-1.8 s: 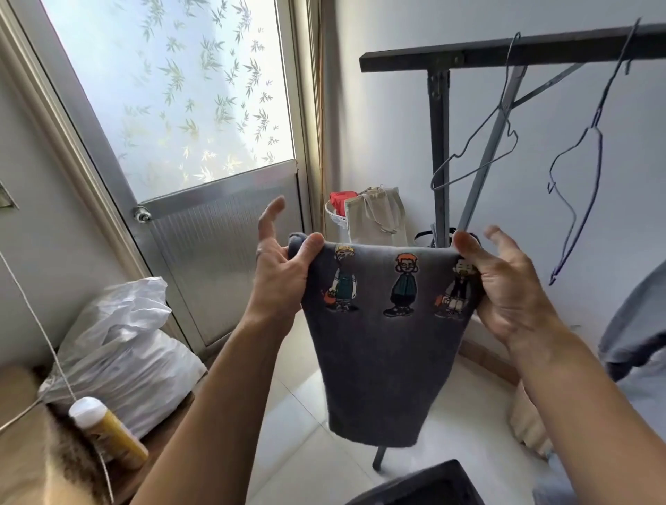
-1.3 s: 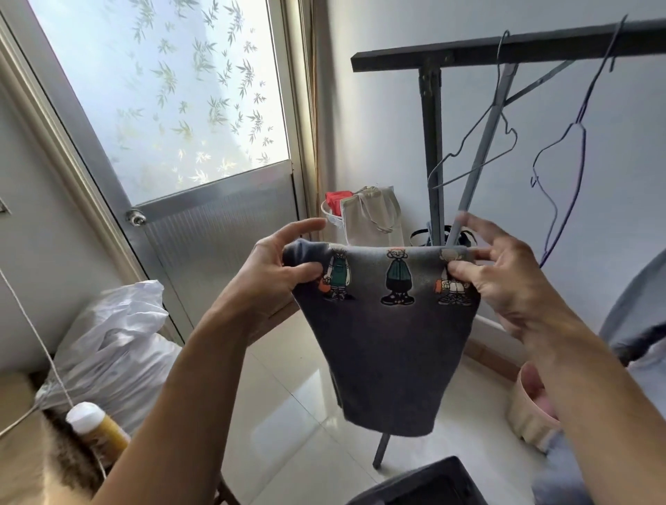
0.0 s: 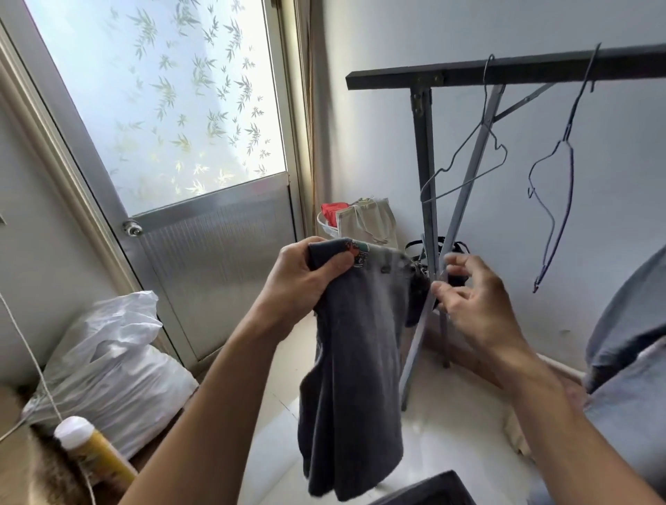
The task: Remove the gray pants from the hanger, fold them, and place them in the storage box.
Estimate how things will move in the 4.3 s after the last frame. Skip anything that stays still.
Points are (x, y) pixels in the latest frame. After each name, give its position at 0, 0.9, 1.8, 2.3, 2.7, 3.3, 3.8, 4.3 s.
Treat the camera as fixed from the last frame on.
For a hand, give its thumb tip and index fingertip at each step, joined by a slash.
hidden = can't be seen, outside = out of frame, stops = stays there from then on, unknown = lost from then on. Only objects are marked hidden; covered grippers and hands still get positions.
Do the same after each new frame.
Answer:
gray denim pants with cartoon patches: (356, 359) (377, 348) (381, 342) (366, 342) (367, 326) (370, 312) (354, 355) (360, 359)
left hand: (351, 255)/(349, 254) (327, 285)/(294, 270) (283, 293)/(360, 305) (337, 306)/(290, 255) (344, 298)/(333, 267) (386, 307)/(376, 318) (316, 299)/(355, 309) (291, 304)/(337, 310)
right hand: (433, 280)/(439, 258) (394, 290)/(385, 292) (418, 271)/(394, 276) (400, 306)/(421, 280) (400, 310)/(413, 264) (387, 321)/(377, 294) (363, 285)/(384, 245) (388, 329)/(369, 335)

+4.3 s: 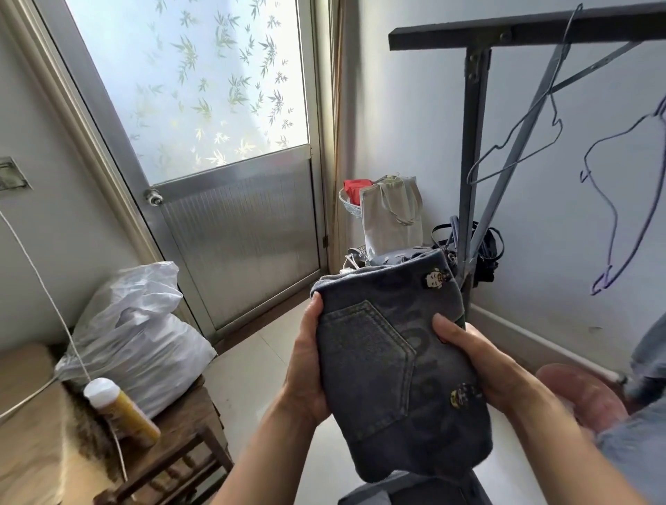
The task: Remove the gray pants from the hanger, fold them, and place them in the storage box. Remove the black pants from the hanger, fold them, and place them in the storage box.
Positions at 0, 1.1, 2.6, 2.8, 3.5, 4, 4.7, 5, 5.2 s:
gray denim pants with cartoon patches: (401, 364) (416, 409) outside outside outside outside hidden hidden hidden
black pants: (637, 443) (637, 443) (637, 443) (637, 443) (637, 443) (637, 443) (637, 443) outside outside
left hand: (320, 293)/(370, 302) (361, 369)/(377, 381) outside outside (391, 454)/(395, 452) (442, 373)/(452, 370) (570, 288)/(592, 277) (598, 243)/(628, 236) (633, 240)/outside
right hand: (432, 332)/(404, 332) (443, 388)/(412, 395) outside outside (401, 462)/(400, 452) (462, 383)/(450, 373) outside outside outside

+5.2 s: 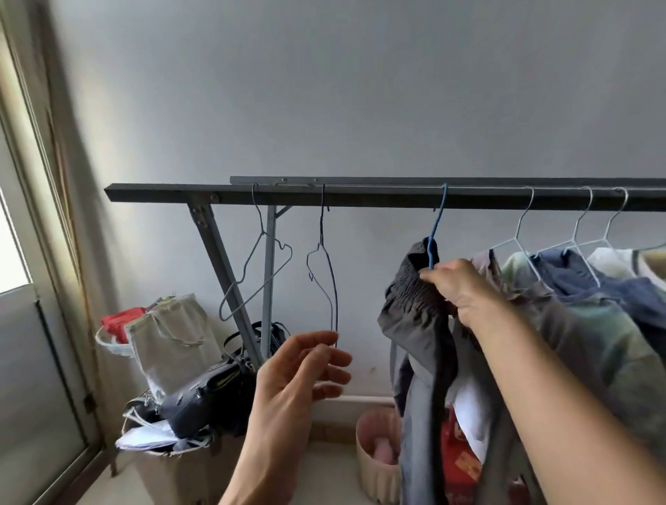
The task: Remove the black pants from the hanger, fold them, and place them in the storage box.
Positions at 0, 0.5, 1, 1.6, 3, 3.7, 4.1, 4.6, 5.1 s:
black pants: (425, 370) (382, 399) (383, 413) (386, 435) (271, 465) outside outside (306, 495) (363, 461)
blue hanger: (431, 258) (396, 272) (394, 304) (427, 325) (299, 302) (272, 282) stops
left hand: (323, 347)/(339, 341) (394, 321)/(395, 290) (370, 399)/(324, 391) (389, 471)/(353, 463) (246, 394)/(225, 390) (76, 433)/(37, 403) outside outside (314, 504)/(304, 356)
right hand: (417, 273)/(416, 281) (376, 277)/(376, 290) (389, 289)/(393, 302) (407, 297)/(410, 299) (294, 269)/(288, 277) (236, 343)/(202, 328) (214, 486)/(211, 461) (405, 402)/(444, 405) (441, 375)/(509, 385)

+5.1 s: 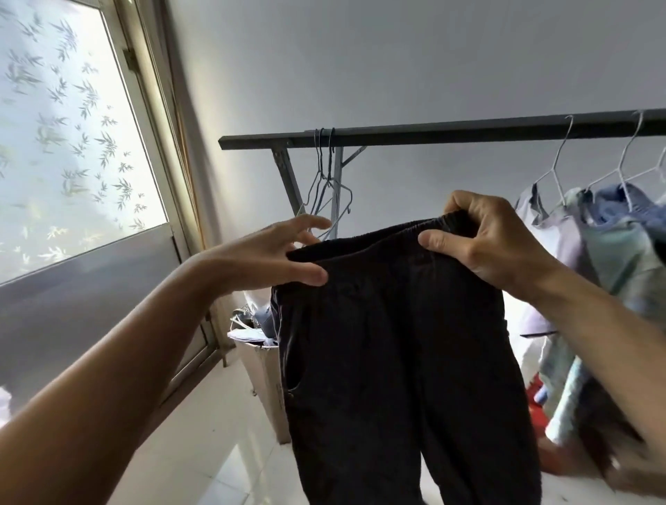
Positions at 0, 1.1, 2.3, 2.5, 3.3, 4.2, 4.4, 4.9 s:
black pants: (401, 359) (334, 358) (400, 334) (417, 347) (443, 355) (428, 363) (423, 356) (390, 383)
left hand: (333, 280)/(338, 227) (338, 221)/(340, 236) (380, 211)/(387, 222) (360, 221)/(385, 238) (366, 288)/(419, 332) (359, 298)/(363, 303) (359, 280)/(366, 295) (340, 267)/(346, 275)
right hand: (418, 235)/(456, 238) (362, 254)/(370, 246) (438, 308)/(418, 298) (455, 271)/(440, 257) (499, 256)/(475, 262) (503, 264)/(490, 263) (491, 258)/(478, 262) (453, 288)/(479, 254)

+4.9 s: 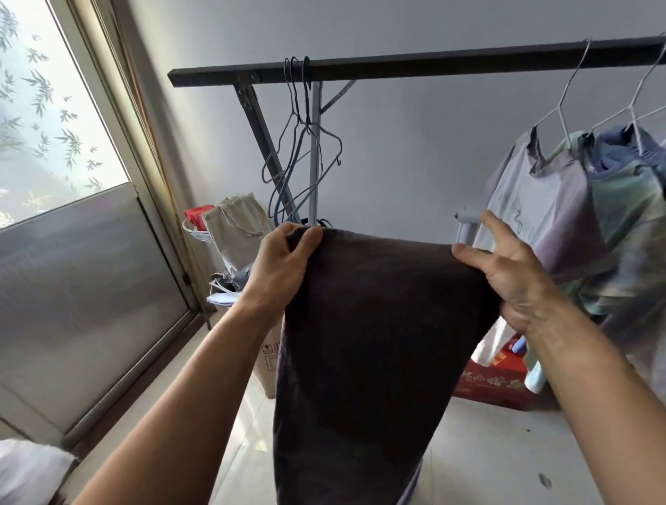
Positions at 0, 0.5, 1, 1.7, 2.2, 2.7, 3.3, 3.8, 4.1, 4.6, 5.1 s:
black pants: (375, 349) (367, 342) (366, 344) (372, 349) (364, 356) (386, 335) (354, 370) (379, 368) (380, 377) (395, 372) (418, 395)
left hand: (317, 224)/(324, 233) (306, 236)/(312, 228) (300, 240)/(310, 216) (288, 271)/(286, 275) (257, 226)/(295, 241) (319, 298)/(329, 299) (307, 270)/(310, 273) (299, 272)/(287, 255) (332, 323)/(325, 268) (319, 295)/(318, 298) (311, 295)/(343, 323)
right hand: (445, 244)/(473, 206) (437, 257)/(433, 239) (434, 256)/(428, 227) (435, 274)/(432, 269) (438, 218)/(437, 215) (454, 193)/(453, 202) (426, 307)/(394, 293) (414, 291)/(441, 258) (414, 327)/(418, 283) (443, 307)/(454, 301) (454, 278)/(447, 291)

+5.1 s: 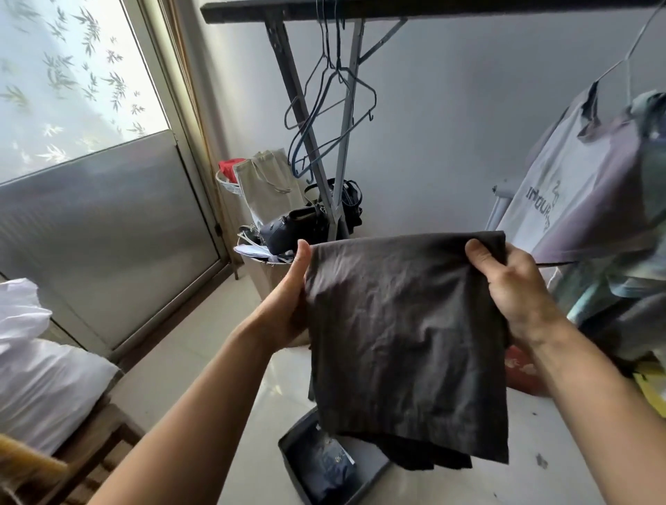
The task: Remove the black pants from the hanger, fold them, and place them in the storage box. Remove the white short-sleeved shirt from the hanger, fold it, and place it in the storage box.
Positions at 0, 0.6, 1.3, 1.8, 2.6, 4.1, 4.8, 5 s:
black pants: (408, 346) (357, 327) (361, 353) (364, 450) (368, 423) (371, 391) hidden hidden
left hand: (315, 239)/(347, 273) (318, 284)/(320, 285) (321, 332)/(331, 329) (331, 427)/(338, 420) (335, 408)/(346, 406) (390, 343)/(395, 340) (470, 216)/(480, 214) (479, 204)/(491, 201)
right hand: (463, 238)/(454, 252) (397, 303)/(386, 306) (388, 347)/(387, 343) (381, 454)/(382, 451) (379, 434)/(381, 431) (406, 348)/(402, 345) (548, 162)/(534, 161) (641, 85)/outside

